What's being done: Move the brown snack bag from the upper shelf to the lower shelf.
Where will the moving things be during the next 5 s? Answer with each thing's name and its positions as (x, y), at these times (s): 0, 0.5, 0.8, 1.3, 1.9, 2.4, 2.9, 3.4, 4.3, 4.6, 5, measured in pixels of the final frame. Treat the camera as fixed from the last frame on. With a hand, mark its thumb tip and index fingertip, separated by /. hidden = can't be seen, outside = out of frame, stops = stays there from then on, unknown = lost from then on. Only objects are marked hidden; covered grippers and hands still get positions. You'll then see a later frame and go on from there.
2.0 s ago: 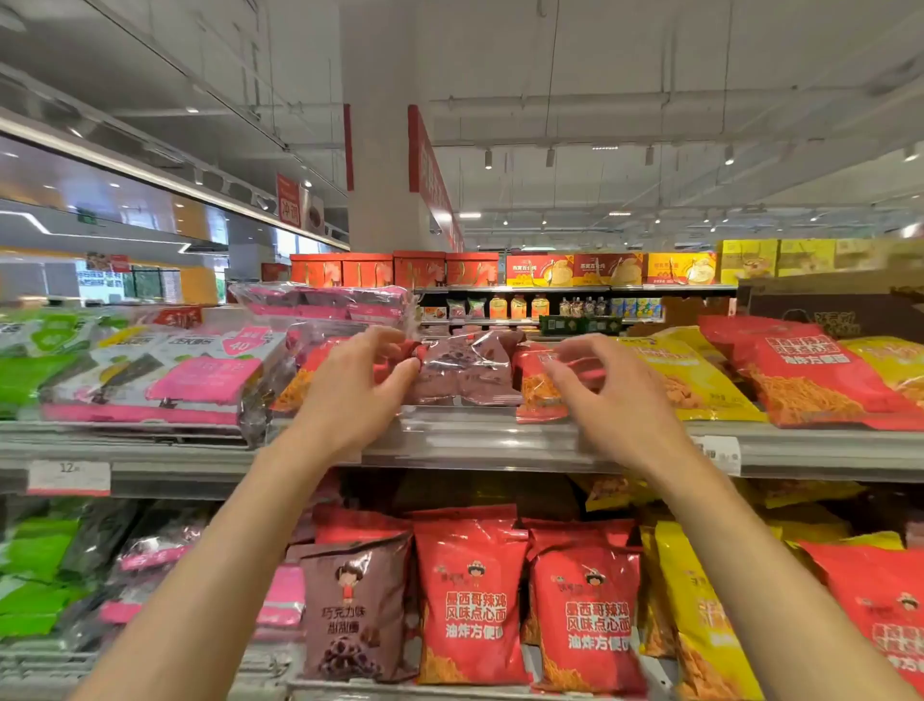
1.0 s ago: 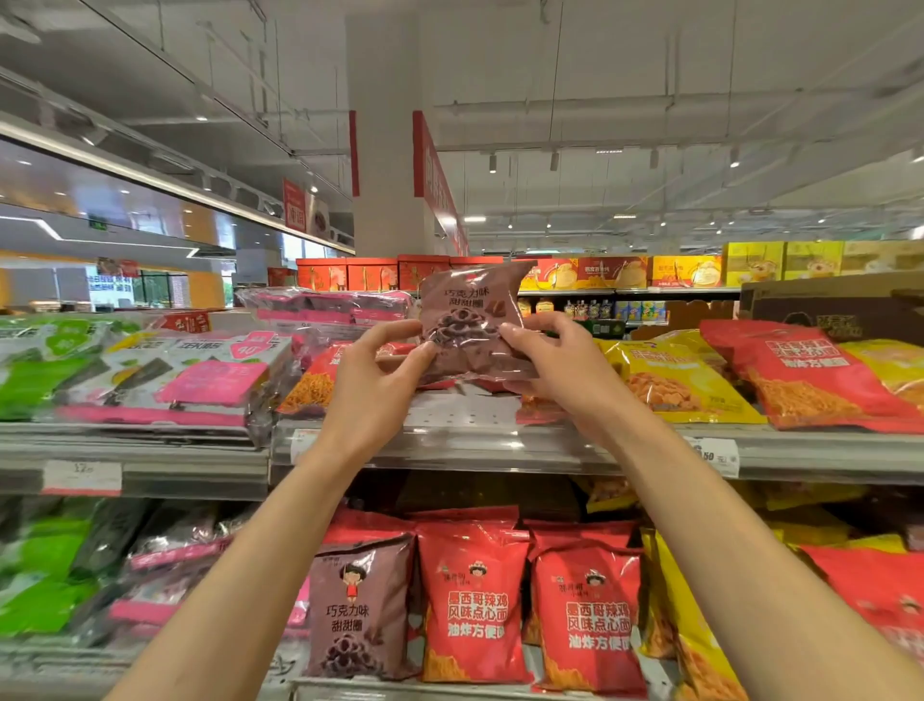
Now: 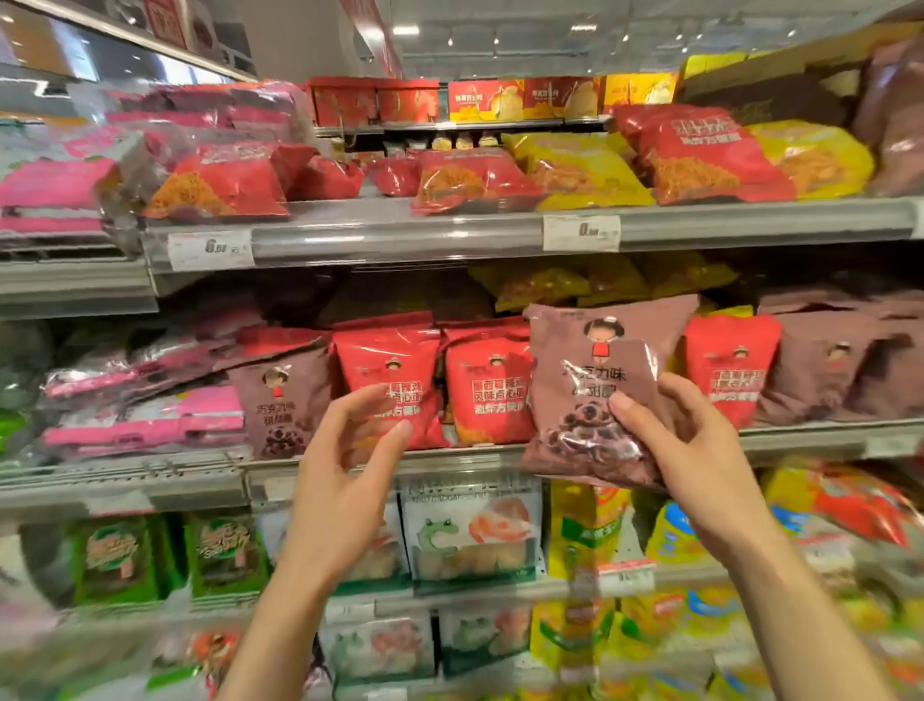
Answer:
brown chocolate snack bag: (601, 390) (864, 402) outside outside outside outside outside outside outside outside outside
left hand: (404, 425)/(393, 390) (685, 418)/(665, 386) (790, 388)/(783, 357) (852, 338)/(837, 311) outside outside outside outside outside outside outside
right hand: (623, 404)/(633, 367) (915, 418)/(882, 394) outside outside outside outside outside outside outside outside outside

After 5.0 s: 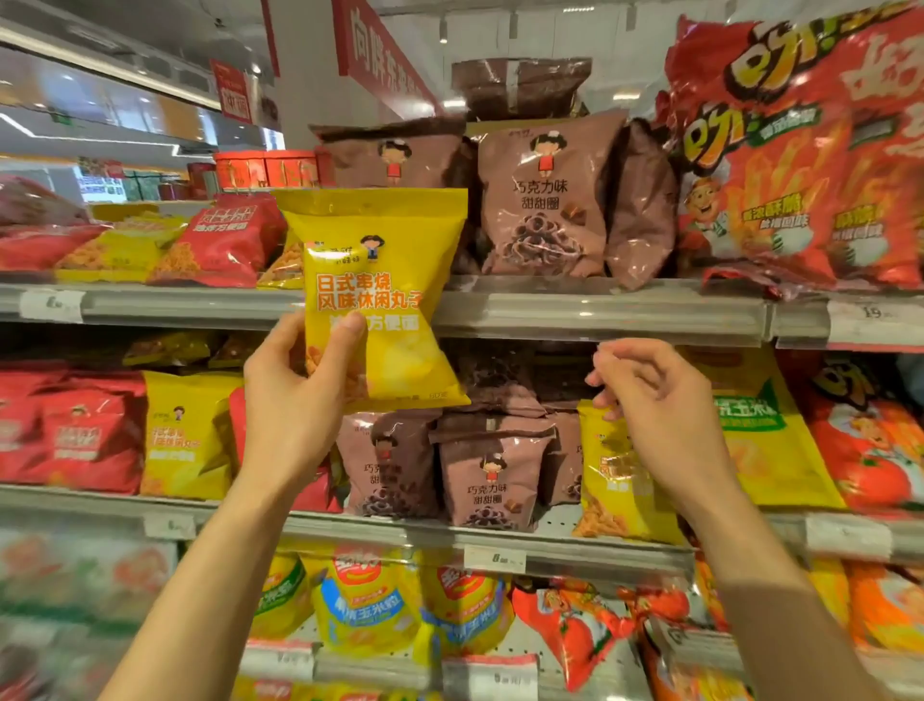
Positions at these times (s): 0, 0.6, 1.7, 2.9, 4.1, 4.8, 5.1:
yellow snack bag: (375, 296) (188, 433) (37, 266) (67, 188) (179, 239) stops
red noodle snack bag: (221, 240) (221, 240) (221, 240) (230, 188) (200, 260) (58, 374) outside
left hand: (346, 313)/(354, 316) (140, 460)/(171, 461) outside/(25, 280) (29, 171)/(51, 191) (49, 247)/(55, 229) outside outside
right hand: (599, 358)/(600, 354) (436, 504)/(431, 495) (212, 281)/(213, 280) (232, 176)/(264, 185) (218, 270)/(221, 251) (49, 398)/(91, 370) outside

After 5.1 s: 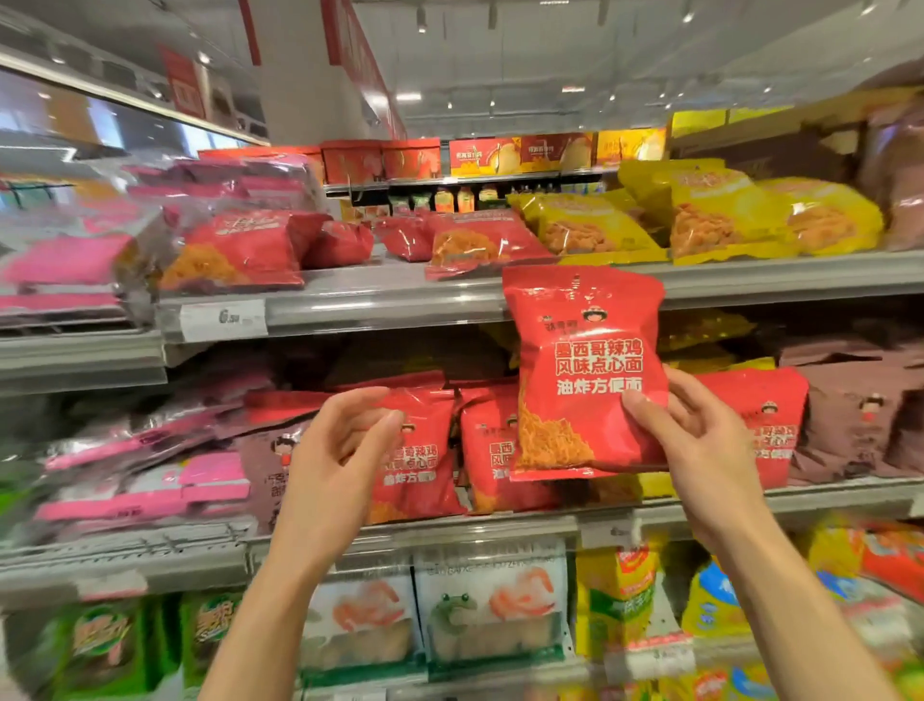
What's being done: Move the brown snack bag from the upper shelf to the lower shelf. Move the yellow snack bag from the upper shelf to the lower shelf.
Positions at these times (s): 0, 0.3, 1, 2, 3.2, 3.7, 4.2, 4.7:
red noodle snack bag: (586, 370) (516, 362) (368, 208) (369, 237) stops
left hand: (398, 416)/(396, 394) (335, 403)/(338, 380) (340, 215)/(306, 177) (359, 225)/(338, 191) (306, 416)/(304, 399) (270, 502)/(248, 487) (294, 487)/(268, 470) (249, 479)/(232, 453)
right hand: (632, 397)/(633, 367) (555, 386)/(562, 356) (427, 207)/(434, 199) (468, 244)/(483, 217) (506, 429)/(502, 422) (450, 498)/(452, 483) (402, 466)/(455, 444) (410, 472)/(454, 448)

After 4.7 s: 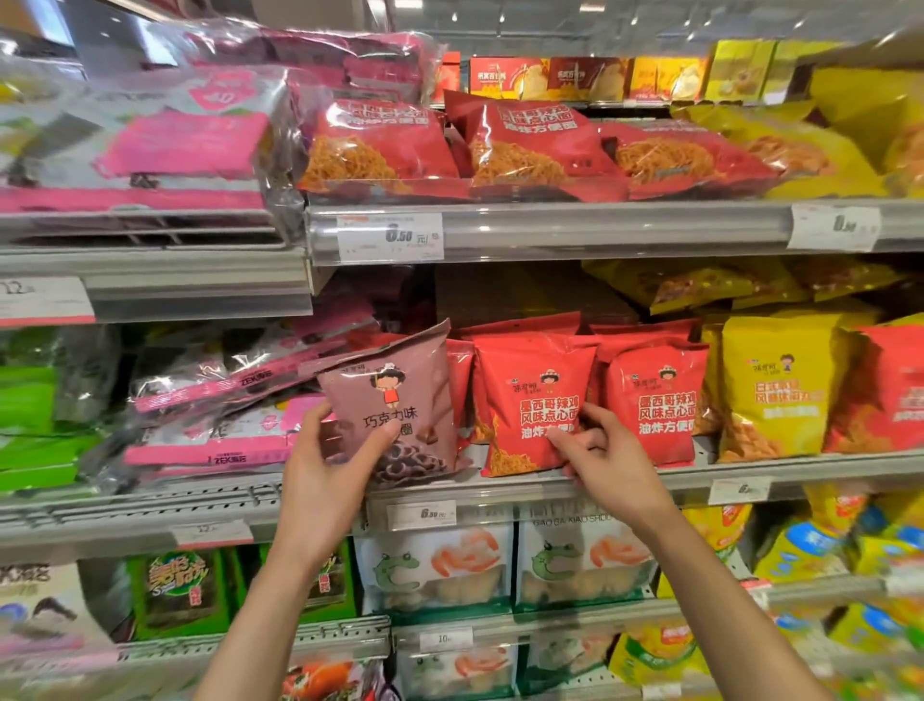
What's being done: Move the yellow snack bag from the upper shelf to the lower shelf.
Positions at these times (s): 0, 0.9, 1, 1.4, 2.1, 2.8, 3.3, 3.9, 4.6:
brown chocolate snack bag: (396, 408) (707, 506) (809, 509) outside outside outside outside outside outside
left hand: (397, 428)/(360, 398) (653, 518)/(615, 505) (730, 521)/(687, 504) outside/(894, 467) outside outside outside outside outside
right hand: (550, 424)/(582, 399) (844, 531)/(836, 521) (923, 541)/(917, 530) outside outside outside outside outside outside

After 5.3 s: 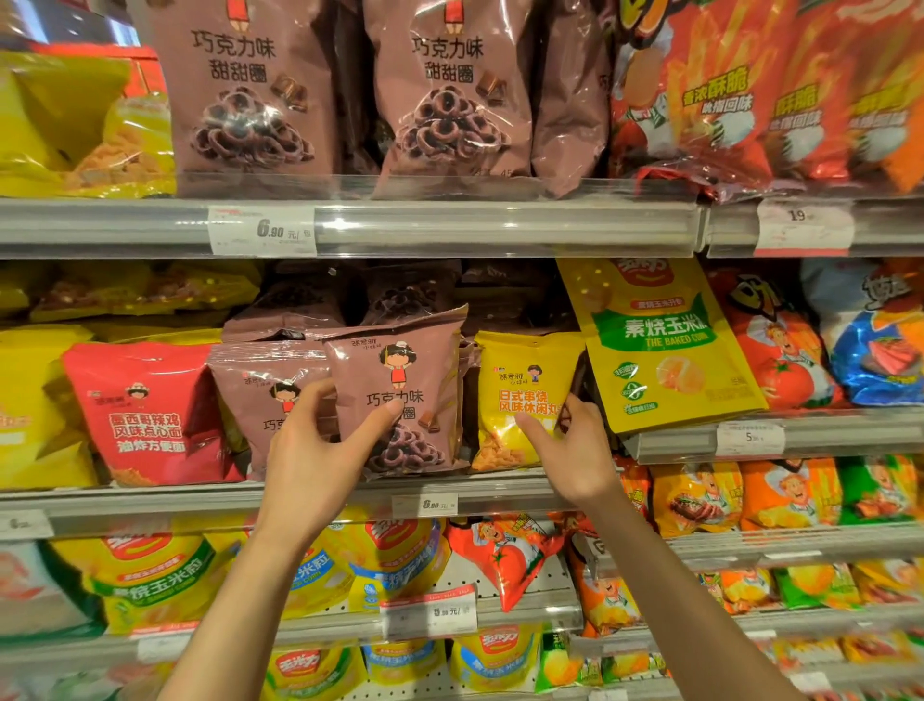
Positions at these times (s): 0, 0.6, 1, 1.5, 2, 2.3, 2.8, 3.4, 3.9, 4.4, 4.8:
brown chocolate snack bag: (399, 396) (389, 398) (497, 404) (551, 406) (551, 414) (209, 433) stops
yellow snack bag: (524, 399) (535, 385) (614, 395) (635, 398) (619, 407) (614, 422) (534, 471) (292, 527) (69, 471) outside (62, 447)
left hand: (396, 404)/(360, 394) (387, 409)/(347, 397) (489, 409)/(432, 396) (536, 403)/(496, 407) (528, 408)/(493, 395) (476, 425)/(473, 412) (343, 506)/(340, 491) outside outside outside outside
right hand: (518, 411)/(544, 403) (540, 395)/(560, 380) (634, 406)/(652, 375) (654, 406)/(673, 373) (630, 413)/(653, 382) (620, 430)/(640, 408) (534, 493)/(556, 450) (280, 555)/(303, 523) (48, 502)/(85, 466) outside/(28, 424) (29, 470)/(101, 429)

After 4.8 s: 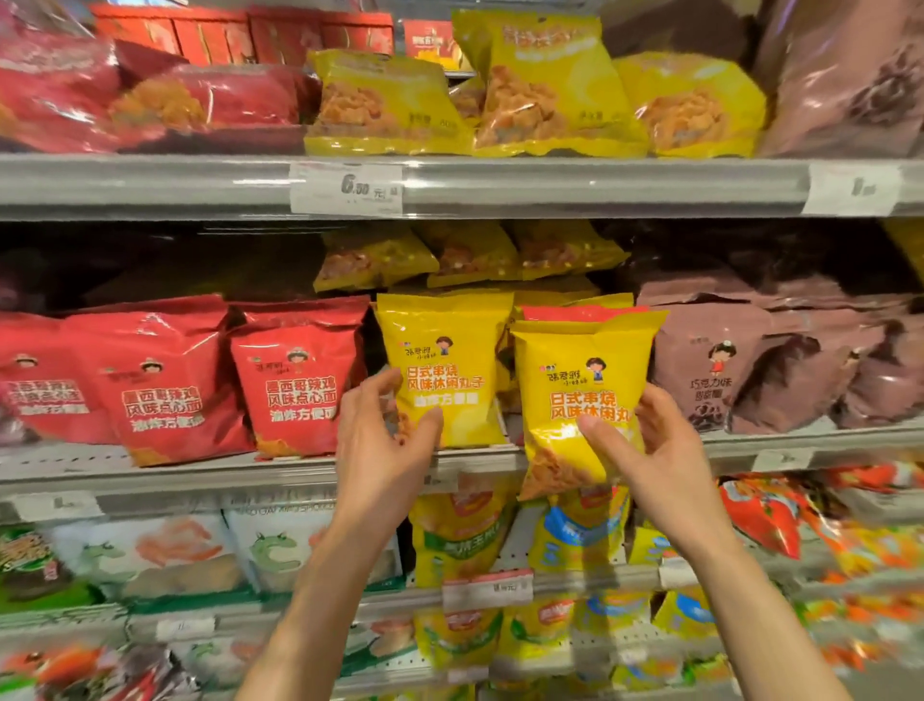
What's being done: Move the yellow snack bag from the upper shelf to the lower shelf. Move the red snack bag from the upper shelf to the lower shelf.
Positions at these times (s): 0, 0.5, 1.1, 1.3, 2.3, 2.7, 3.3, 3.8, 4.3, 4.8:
yellow snack bag: (582, 402) (670, 387) (688, 388) (650, 375) (572, 376) stops
red noodle snack bag: (577, 314) (577, 314) (569, 359) (523, 360) (475, 390) (458, 424) (189, 438) outside outside outside
left hand: (438, 408)/(401, 370) (572, 386)/(528, 356) (537, 353)/(521, 355) (495, 351)/(474, 353) (449, 377)/(418, 360) (431, 422)/(403, 406) (197, 442)/(181, 443) outside outside outside
right hand: (584, 421)/(602, 385) (678, 404)/(687, 371) (702, 400)/(707, 372) (656, 389)/(672, 362) (585, 390)/(613, 368) (594, 447)/(591, 453) (426, 485)/(422, 491) (240, 458)/(240, 454) (158, 430)/(174, 353) (160, 428)/(179, 350)

